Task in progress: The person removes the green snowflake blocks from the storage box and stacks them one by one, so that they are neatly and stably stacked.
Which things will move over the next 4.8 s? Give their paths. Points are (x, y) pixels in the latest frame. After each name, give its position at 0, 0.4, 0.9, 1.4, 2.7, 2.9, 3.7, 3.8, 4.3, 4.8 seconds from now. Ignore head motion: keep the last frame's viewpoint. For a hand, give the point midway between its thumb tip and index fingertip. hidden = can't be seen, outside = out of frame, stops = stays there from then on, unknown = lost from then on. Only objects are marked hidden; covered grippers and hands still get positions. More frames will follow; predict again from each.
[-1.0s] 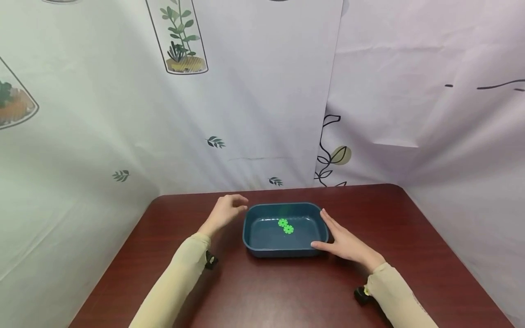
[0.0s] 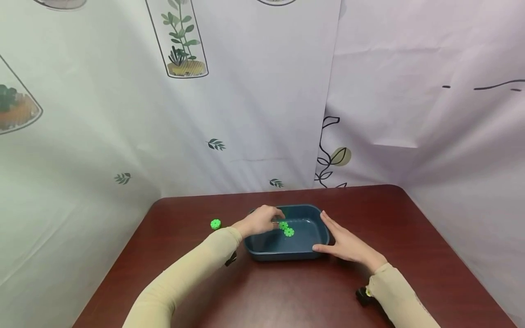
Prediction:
green snowflake block: (284, 225) (284, 225) (284, 225) (284, 227) (281, 223) (277, 218) (236, 200) (229, 200) (216, 208) (214, 217)
left hand: (279, 225) (281, 228) (280, 229) (283, 231) (280, 225) (276, 220) (233, 203) (226, 203) (212, 210) (209, 218)

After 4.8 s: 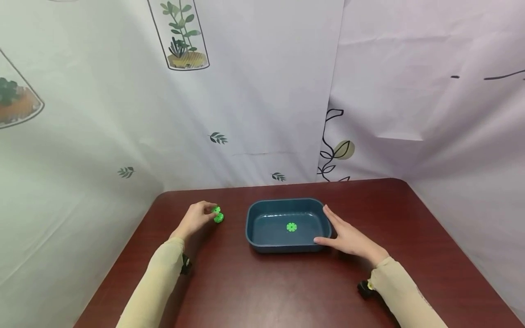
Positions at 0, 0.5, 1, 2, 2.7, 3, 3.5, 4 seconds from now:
left hand: (212, 212) (212, 216) (213, 218) (216, 218) (216, 218) (216, 217) (225, 205) (253, 202)

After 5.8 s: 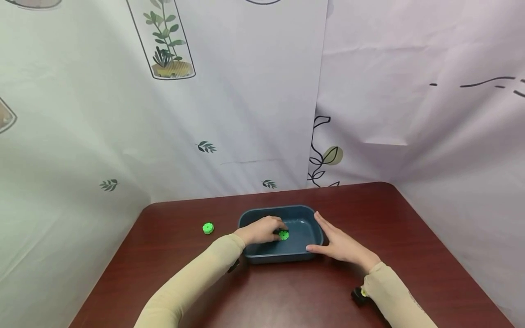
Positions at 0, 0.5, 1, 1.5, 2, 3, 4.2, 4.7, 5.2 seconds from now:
green snowflake block: (284, 235) (284, 237) (284, 237) (282, 236) (281, 234) (235, 213) (204, 223) (207, 226) (207, 226)
left hand: (283, 237) (283, 240) (282, 241) (281, 236) (279, 232) (230, 214) (195, 221) (198, 224) (197, 225)

